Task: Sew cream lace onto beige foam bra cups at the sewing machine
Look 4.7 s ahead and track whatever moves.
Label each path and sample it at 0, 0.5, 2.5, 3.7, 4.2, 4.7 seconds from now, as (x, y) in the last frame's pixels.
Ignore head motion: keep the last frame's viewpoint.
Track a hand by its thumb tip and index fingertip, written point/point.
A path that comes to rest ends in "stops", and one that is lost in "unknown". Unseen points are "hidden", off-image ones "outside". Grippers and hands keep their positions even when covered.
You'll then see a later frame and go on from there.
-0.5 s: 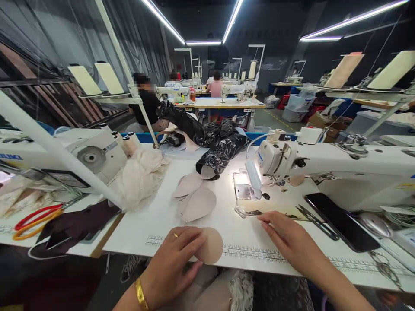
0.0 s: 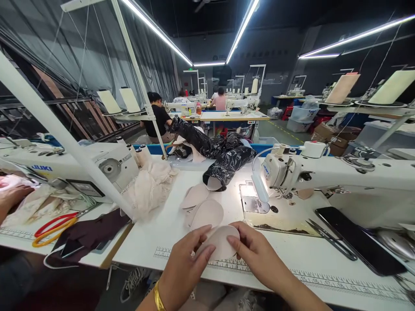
black plastic bag: (230, 166) (230, 166) (222, 149) stops
beige foam bra cup: (219, 242) (214, 221) hidden hidden hidden hidden
stack of beige foam cups: (207, 215) (207, 215) (209, 217) (219, 181) stops
left hand: (215, 244)/(216, 228) (188, 213)/(192, 212) (210, 149)/(214, 144) (165, 180)/(162, 170) unknown
right hand: (233, 236)/(228, 236) (231, 214)/(229, 214) (225, 205)/(221, 199) (230, 186)/(237, 182) (238, 220)/(233, 214) (332, 229)/(324, 229)

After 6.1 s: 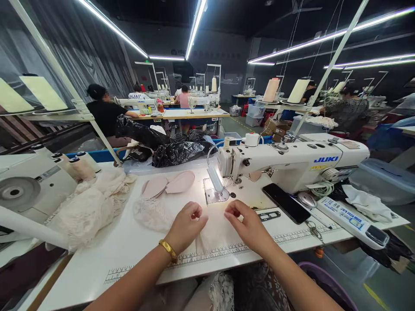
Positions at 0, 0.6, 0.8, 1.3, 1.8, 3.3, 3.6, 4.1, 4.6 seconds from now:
cream lace piece: (213, 228) (203, 224) (204, 224) (203, 223) (204, 219) (198, 192) (193, 191) stops
beige foam bra cup: hidden (156, 189) (156, 190) (149, 188) (186, 204) (202, 199) (211, 203) (218, 205) (220, 206)
left hand: (211, 218)/(204, 221) (160, 191)/(157, 188) (153, 189)/(152, 188) (174, 189)/(176, 193) (193, 183)/(188, 192) (195, 203)/(193, 210) (208, 208)/(210, 215) (217, 205)/(216, 213) (219, 205)/(218, 213)
right hand: (232, 213)/(233, 217) (223, 207)/(226, 214) (223, 209)/(226, 215) (223, 207)/(226, 214) (224, 206)/(225, 207) (225, 205)/(217, 209) (229, 204)/(228, 213) (236, 204)/(230, 212) (238, 203)/(232, 211)

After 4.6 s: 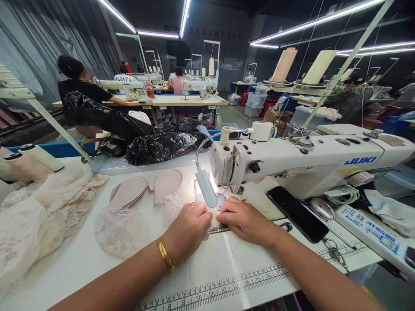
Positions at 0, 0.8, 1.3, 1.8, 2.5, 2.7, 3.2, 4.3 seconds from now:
cream lace piece: (175, 204) (179, 194) (179, 194) (184, 197) (189, 248) (189, 251) (188, 257) (219, 255)
beige foam bra cup: (211, 219) (214, 216) (215, 216) (205, 213) (203, 261) (204, 263) (202, 270) (219, 223)
left hand: (210, 218)/(209, 228) (215, 209)/(218, 212) (215, 205)/(214, 210) (205, 213)/(212, 215) (181, 237)/(184, 232) (184, 241)/(190, 229) (192, 243)/(198, 235) (213, 240)/(210, 246)
right hand: (234, 215)/(226, 225) (233, 211)/(222, 213) (233, 210)/(225, 214) (223, 213)/(220, 211) (242, 264)/(244, 235) (241, 273)/(244, 241) (234, 276)/(240, 237) (234, 209)/(225, 216)

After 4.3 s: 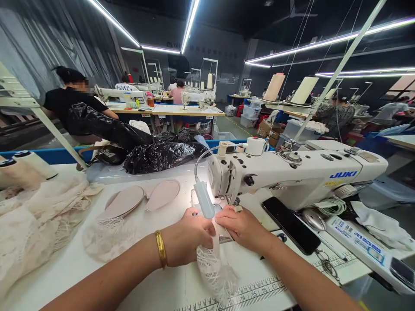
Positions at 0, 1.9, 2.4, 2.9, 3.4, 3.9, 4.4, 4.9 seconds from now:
cream lace piece: (216, 270) (209, 245) (217, 232) (218, 228) (210, 231) (216, 231) (218, 228) (218, 227)
beige foam bra cup: (217, 235) (211, 233) (215, 227) (216, 225) (210, 228) (216, 231) (217, 228) (216, 226)
left hand: (210, 253)/(207, 260) (192, 230)/(198, 237) unknown
right hand: (231, 220)/(222, 228) (238, 233)/(232, 246) (238, 220)/(226, 219) (239, 215)/(228, 214) (228, 232)/(213, 226) (238, 220)/(223, 219) (240, 218)/(220, 206) (237, 214)/(225, 211)

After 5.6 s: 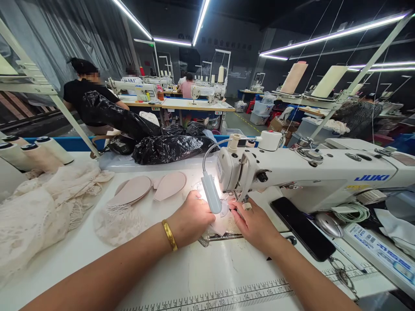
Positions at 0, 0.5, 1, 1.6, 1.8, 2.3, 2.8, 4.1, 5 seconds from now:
cream lace piece: (223, 222) (221, 220) (204, 190) (200, 189) stops
cream lace piece: (119, 223) (119, 223) (119, 223) (119, 223) (139, 268) (180, 267) (176, 264) (190, 281) (186, 301)
beige foam bra cup: (222, 221) (220, 217) (204, 190) (200, 189) stops
beige foam bra cup: (132, 190) (132, 190) (132, 190) (132, 190) (132, 190) (132, 190) (132, 190) (124, 188) outside
left hand: (204, 217)/(210, 224) (212, 230)/(215, 236) (209, 210)/(210, 217) (156, 269)/(176, 244) (133, 258)/(140, 262) (178, 247)/(178, 244) unknown
right hand: (241, 209)/(234, 209) (239, 223)/(232, 232) (236, 217)/(227, 221) (233, 224)/(226, 224) (225, 239)/(216, 239) (202, 235)/(199, 245) (195, 250)/(200, 257) (210, 224)/(210, 223) (210, 275)/(201, 253)

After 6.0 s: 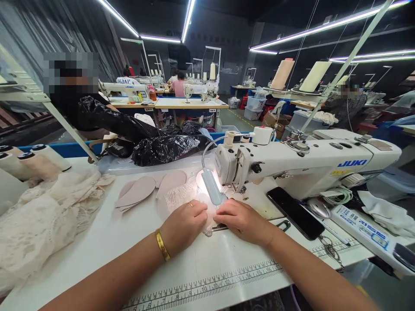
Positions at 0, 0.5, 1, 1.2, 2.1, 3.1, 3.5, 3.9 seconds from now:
cream lace piece: (182, 198) (179, 200) (178, 200) (178, 201) (189, 189) (196, 186) (182, 230) (188, 246)
beige foam bra cup: (207, 213) (211, 217) (213, 216) (213, 216) (214, 216) (204, 201) (189, 255) (190, 278)
left hand: (207, 217)/(204, 228) (209, 214)/(208, 224) (213, 216)/(213, 223) (214, 217)/(216, 222) (217, 206)/(217, 208) (204, 198)/(208, 202) (197, 239)/(204, 239) (196, 239)/(203, 226)
right hand: (230, 217)/(218, 224) (231, 215)/(221, 220) (225, 214)/(228, 225) (227, 214)/(229, 225) (231, 210)/(228, 214) (230, 209)/(227, 214) (210, 248)/(213, 225) (216, 242)/(217, 214)

